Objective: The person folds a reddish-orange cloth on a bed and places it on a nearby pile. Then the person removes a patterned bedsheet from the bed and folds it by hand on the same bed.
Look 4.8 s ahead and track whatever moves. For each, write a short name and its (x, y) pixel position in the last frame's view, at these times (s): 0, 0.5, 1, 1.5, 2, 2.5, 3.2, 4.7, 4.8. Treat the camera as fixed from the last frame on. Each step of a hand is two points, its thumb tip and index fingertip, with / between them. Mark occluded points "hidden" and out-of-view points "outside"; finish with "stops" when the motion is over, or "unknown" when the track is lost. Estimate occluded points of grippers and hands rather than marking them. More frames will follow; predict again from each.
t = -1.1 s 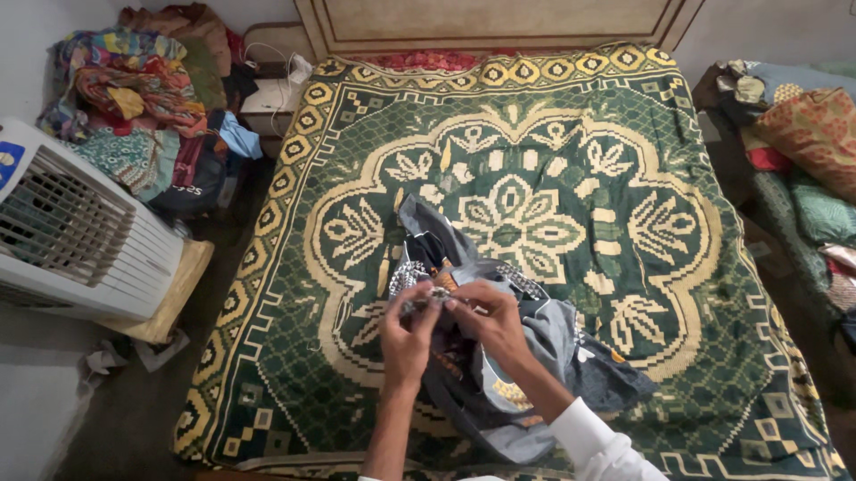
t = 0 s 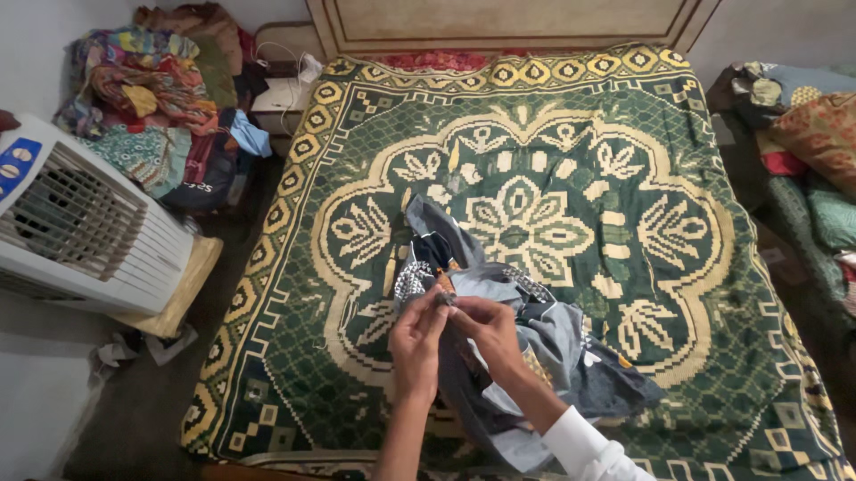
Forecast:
left hand: (442, 309)/(437, 289) (429, 310)/(429, 300) (435, 313)/(438, 300) (441, 311)/(440, 308) (434, 308)/(438, 306) (439, 312)/(426, 283) (413, 296)/(409, 278) (404, 287)/(406, 268) (403, 287)/(402, 268)
right hand: (452, 312)/(448, 304) (460, 306)/(455, 300) (461, 302)/(456, 296) (455, 309)/(452, 294) (461, 303)/(459, 295) (454, 309)/(448, 297) (488, 291)/(476, 281) (475, 322)/(484, 285) (483, 321)/(493, 289)

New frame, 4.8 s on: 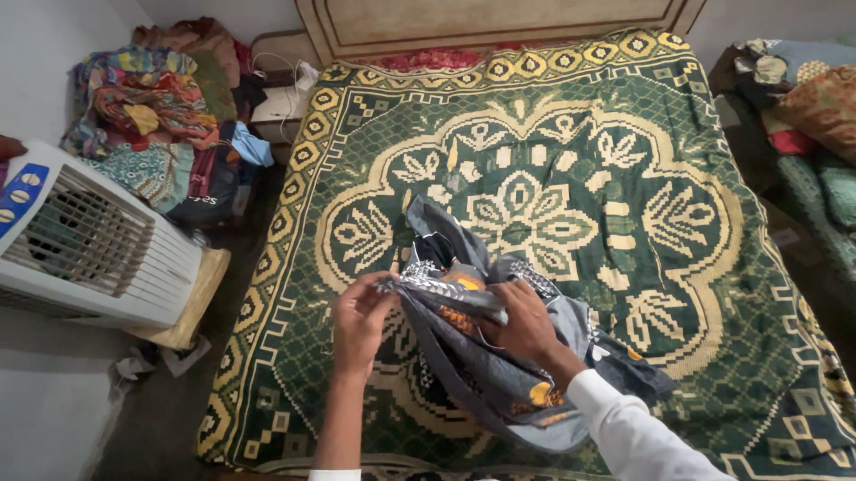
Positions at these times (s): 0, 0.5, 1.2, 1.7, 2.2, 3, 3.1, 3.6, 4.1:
grey patterned bedsheet: (506, 345) (487, 334) (480, 334) (481, 334) (482, 328) (475, 309) (472, 308) (481, 312) (480, 315)
left hand: (396, 294)/(394, 275) (356, 286)/(352, 269) (332, 292)/(326, 275) (337, 288)/(330, 272) (341, 288)/(338, 271) (325, 284)/(317, 269) (330, 282)/(325, 266) stops
right hand: (480, 323)/(489, 290) (557, 278)/(557, 274) (521, 336)/(513, 322) (549, 281)/(555, 280) (520, 292)/(518, 292) (518, 281)/(513, 271) (535, 265)/(529, 256) (559, 252)/(556, 242) (558, 261)/(555, 252)

